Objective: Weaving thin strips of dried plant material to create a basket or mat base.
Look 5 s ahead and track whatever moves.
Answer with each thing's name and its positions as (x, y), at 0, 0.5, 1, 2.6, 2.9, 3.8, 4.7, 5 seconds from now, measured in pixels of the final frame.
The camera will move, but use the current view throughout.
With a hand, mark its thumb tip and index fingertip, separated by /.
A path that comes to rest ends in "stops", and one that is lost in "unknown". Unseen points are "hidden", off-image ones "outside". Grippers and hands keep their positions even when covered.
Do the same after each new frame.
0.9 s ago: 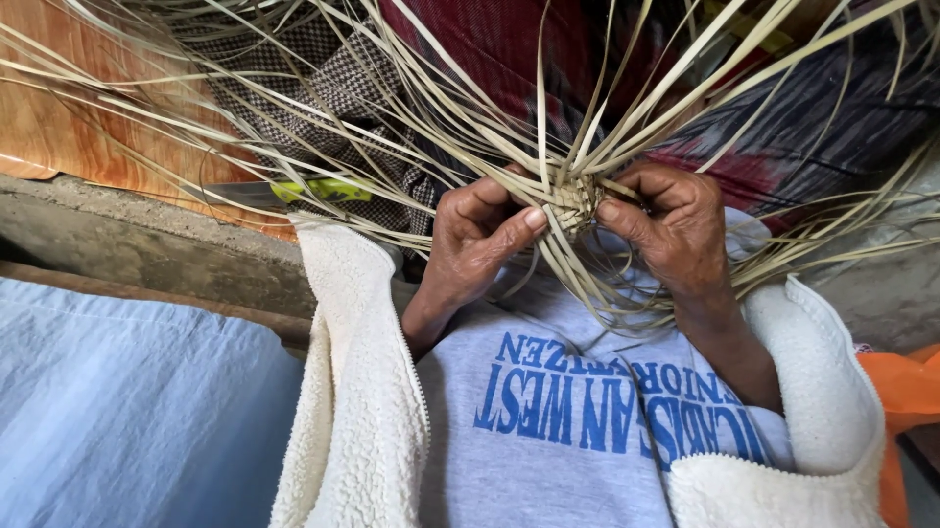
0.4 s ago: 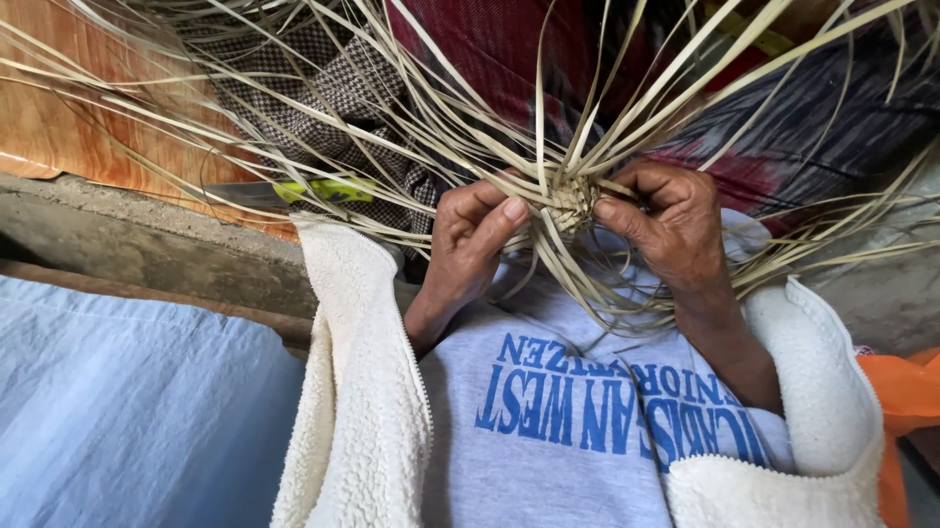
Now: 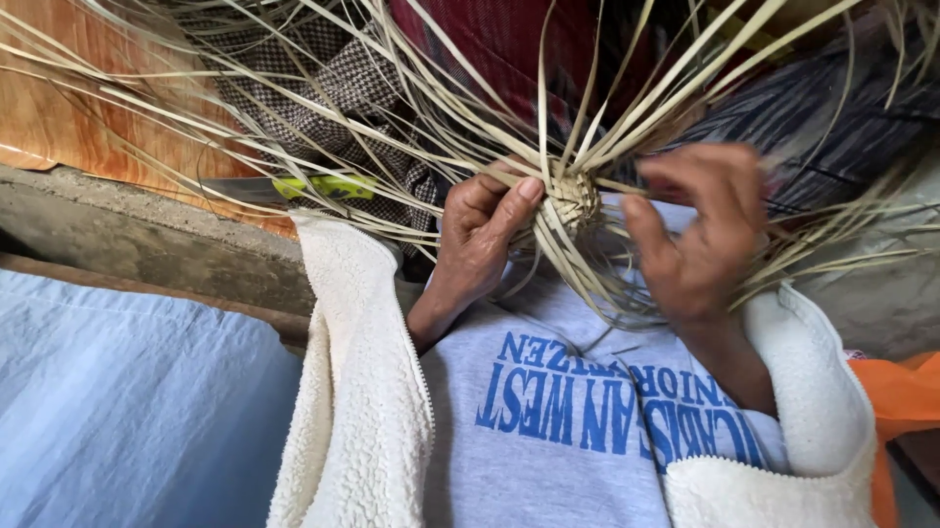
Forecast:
left hand: (532, 191)/(547, 199) (552, 203)/(560, 214) (538, 187)/(548, 221) (543, 207)/(549, 208) (543, 206)/(548, 207) (531, 175)/(552, 182) (547, 196)/(550, 196) (544, 192)/(541, 197)
right hand: (627, 191)/(643, 181) (545, 166)/(573, 147) (583, 261)/(603, 255) unknown

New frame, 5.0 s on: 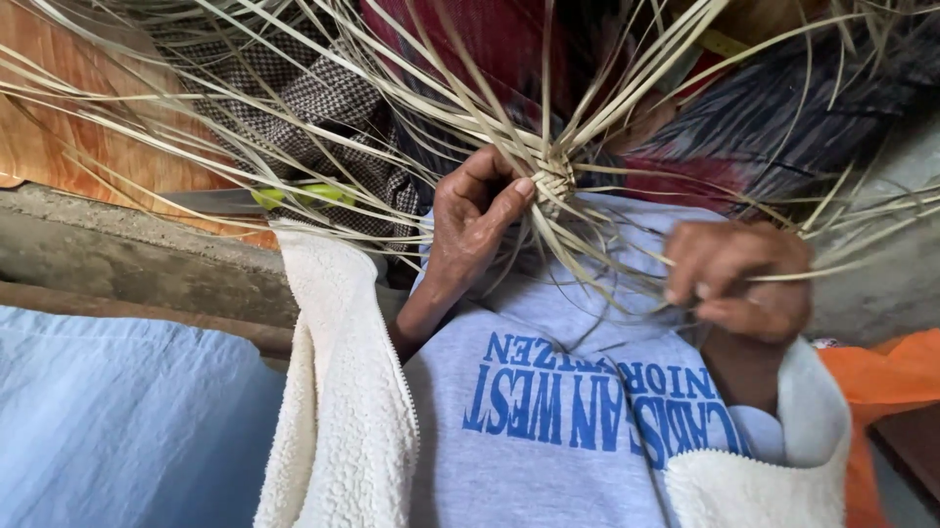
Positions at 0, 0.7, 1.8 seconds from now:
left hand: (529, 187)/(527, 192) (537, 189)/(536, 182) (512, 170)/(498, 168)
right hand: (705, 312)/(714, 302) (870, 193)/(932, 140) (558, 258)/(558, 221)

